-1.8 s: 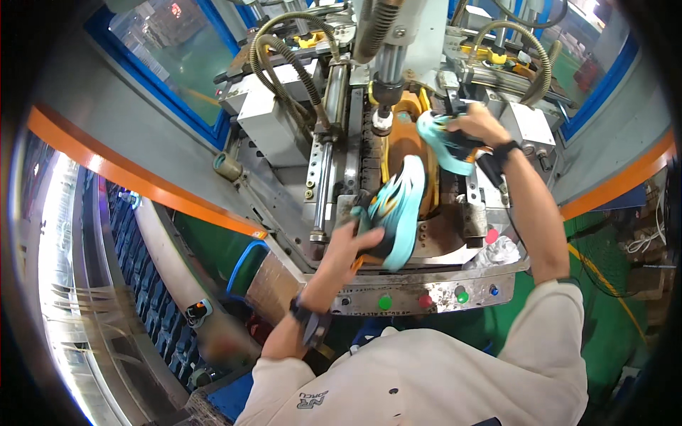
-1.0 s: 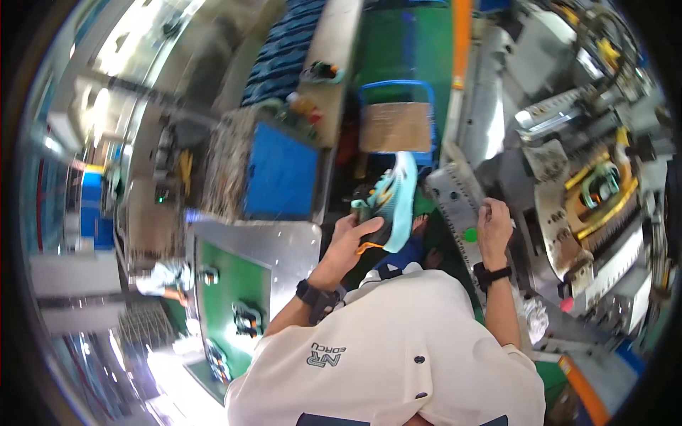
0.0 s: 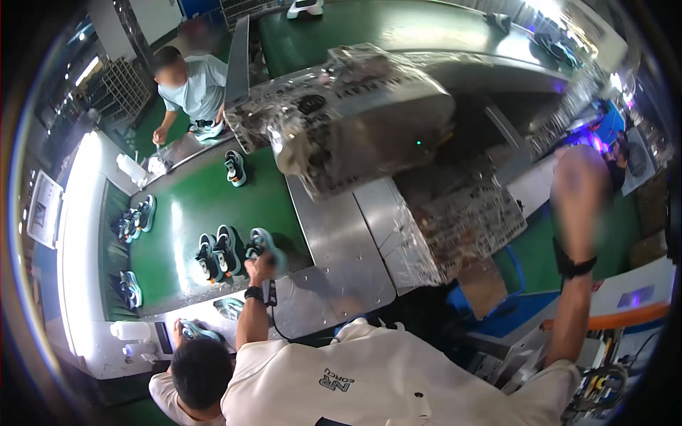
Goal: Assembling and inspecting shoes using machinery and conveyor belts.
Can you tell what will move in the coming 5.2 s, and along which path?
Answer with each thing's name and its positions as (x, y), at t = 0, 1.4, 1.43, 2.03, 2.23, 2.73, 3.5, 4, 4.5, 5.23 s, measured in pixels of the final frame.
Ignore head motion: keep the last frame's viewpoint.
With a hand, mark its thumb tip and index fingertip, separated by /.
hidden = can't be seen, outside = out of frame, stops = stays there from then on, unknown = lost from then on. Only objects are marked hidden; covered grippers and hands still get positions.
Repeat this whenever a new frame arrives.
turquoise and black sneaker: (263, 248) (251, 241) stops
turquoise and black sneaker: hidden (452, 13) (468, 18) (549, 390) outside outside outside outside outside hidden
turquoise and black sneaker: hidden hidden hidden hidden outside outside outside (510, 385) (450, 382) (294, 218)
left hand: (269, 254)/(263, 254) (317, 254)/(312, 236) (342, 260)/(346, 240) (536, 388)/(546, 374) outside/(520, 420) outside (516, 424)/(516, 418) (460, 368)/(469, 359) (411, 367)/(414, 358) (296, 222)/(295, 226)
right hand: (560, 166)/(561, 158) outside outside (532, 414)/(553, 399) outside outside outside outside (467, 389)/(468, 388) (512, 71)/(503, 47)

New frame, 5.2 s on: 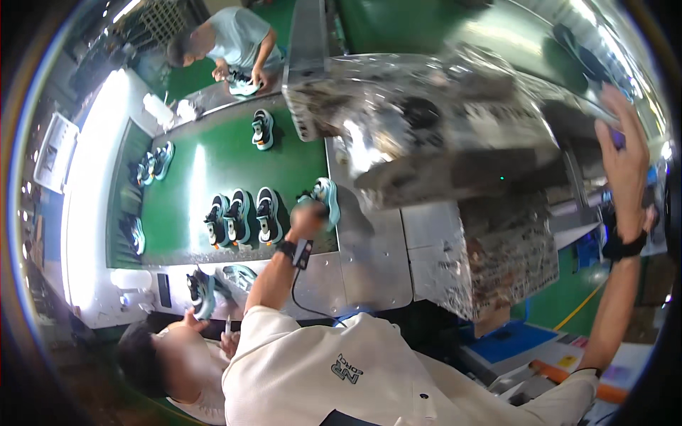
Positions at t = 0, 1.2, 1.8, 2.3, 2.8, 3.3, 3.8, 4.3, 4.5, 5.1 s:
turquoise and black sneaker: (322, 204) hidden hidden hidden hidden hidden hidden (275, 132) stops
turquoise and black sneaker: (578, 59) (549, 25) outside outside outside outside outside outside outside hidden
turquoise and black sneaker: hidden hidden hidden outside outside outside outside (419, 421) (386, 383) (314, 198)
left hand: (322, 205)/(320, 207) (414, 268)/(421, 279) outside outside outside outside (453, 405)/(457, 395) (399, 399)/(400, 392) (369, 361)/(368, 357) (316, 199)/(314, 200)
right hand: (606, 120)/(607, 92) (615, 37)/(605, 33) outside outside outside outside outside (427, 411)/(430, 411) (453, 412)/(456, 411) (586, 116)/(590, 88)

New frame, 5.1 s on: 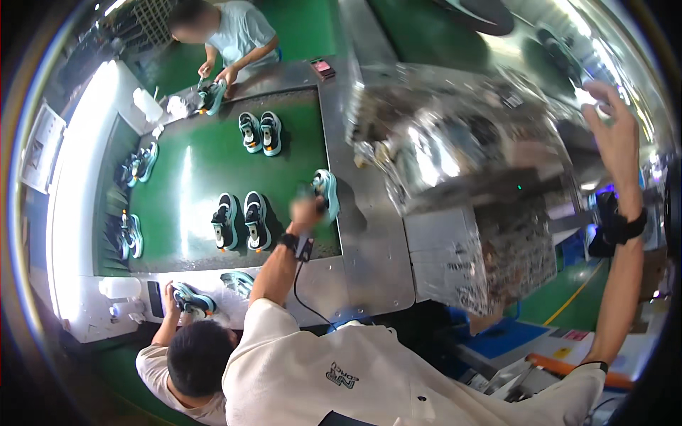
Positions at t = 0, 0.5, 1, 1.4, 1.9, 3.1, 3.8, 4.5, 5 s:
turquoise and black sneaker: (323, 196) (292, 127) hidden hidden hidden hidden hidden (286, 128) (286, 128)
turquoise and black sneaker: (562, 55) (486, 8) (484, 15) (604, 286) outside outside outside hidden hidden
turquoise and black sneaker: hidden hidden hidden hidden outside outside (494, 424) (369, 315) (275, 200)
left hand: (321, 198)/(318, 199) (301, 144)/(284, 140) (328, 221)/(337, 222) (519, 281)/(526, 303) outside outside (460, 400)/(460, 392) (354, 296)/(349, 292) (286, 216)/(270, 209)
right hand: (587, 105)/(589, 83) (502, 11)/(507, 16) (520, 39)/outside (605, 293)/(639, 279) outside outside (458, 419)/(461, 418) (512, 380)/(515, 378) (571, 59)/(578, 45)

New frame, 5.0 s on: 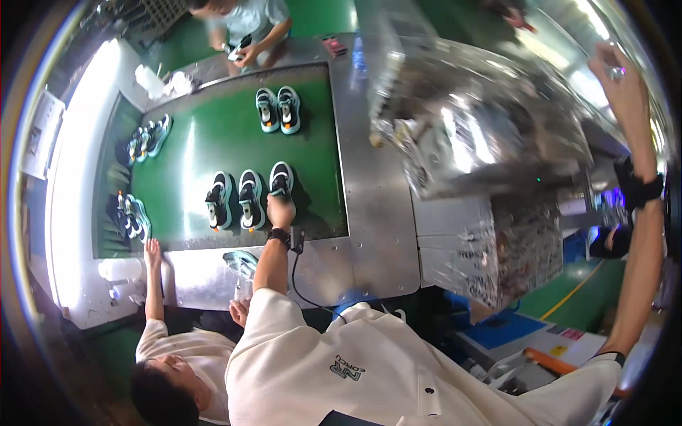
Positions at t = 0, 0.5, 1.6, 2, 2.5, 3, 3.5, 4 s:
turquoise and black sneaker: (280, 186) (279, 184) hidden hidden hidden hidden hidden (264, 194)
turquoise and black sneaker: hidden hidden hidden outside outside outside (505, 415) (457, 412)
left hand: (291, 201)/(274, 194) (290, 205)/(272, 198) (514, 416)/(511, 414) outside outside outside (495, 401)/(497, 389) (433, 400)/(440, 389)
right hand: (595, 61)/(601, 48) outside outside outside outside outside outside (443, 398)/(447, 397)

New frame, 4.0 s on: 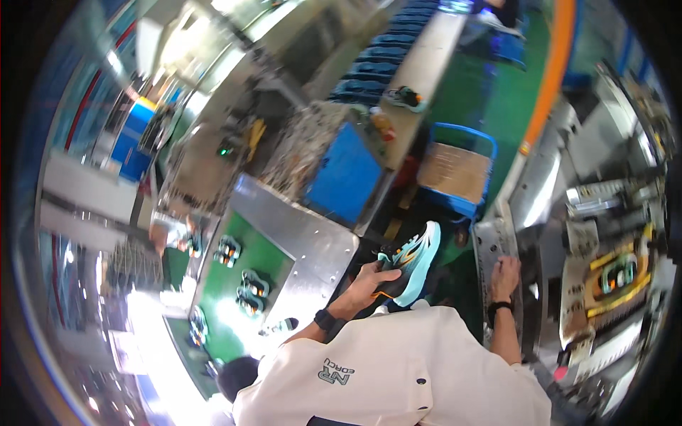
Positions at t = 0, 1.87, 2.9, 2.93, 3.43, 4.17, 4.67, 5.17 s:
turquoise and black sneaker: (409, 264) (254, 269) hidden hidden hidden hidden hidden (255, 274)
turquoise and black sneaker: hidden hidden (469, 207) (492, 224) (580, 376) (619, 309) (621, 287) (618, 303)
turquoise and black sneaker: hidden hidden (606, 351) (606, 351) (606, 351) (620, 283) (469, 217) (408, 260)
left hand: (398, 279)/(401, 265) (270, 275)/(261, 281) (454, 221)/(476, 193) (475, 237)/(495, 207) (611, 303)/(614, 271) (571, 274)/(571, 269) (416, 218)/(413, 207) (386, 283)/(394, 266)

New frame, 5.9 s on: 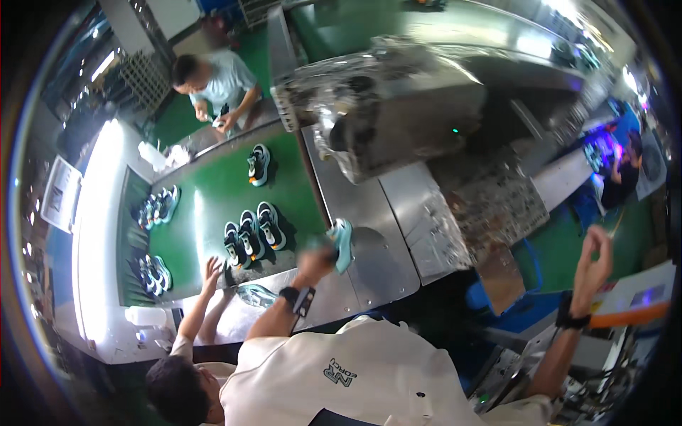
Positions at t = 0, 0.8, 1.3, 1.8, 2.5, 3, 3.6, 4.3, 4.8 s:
turquoise and black sneaker: (337, 245) (274, 155) (272, 165) stops
turquoise and black sneaker: hidden hidden outside (387, 15) (589, 340) outside outside outside outside
turquoise and black sneaker: hidden hidden hidden hidden hidden outside outside (551, 372) (492, 373)
left hand: (331, 247)/(332, 249) (285, 167)/(269, 166) (287, 180)/(269, 179) (381, 253)/(386, 245) (558, 329)/(568, 311) outside outside/(531, 425) (524, 354)/(524, 343) (466, 361)/(462, 358)
right hand: (590, 239)/(594, 231) outside outside (393, 8)/outside (586, 347)/(611, 335) outside outside outside (483, 385)/(485, 384)

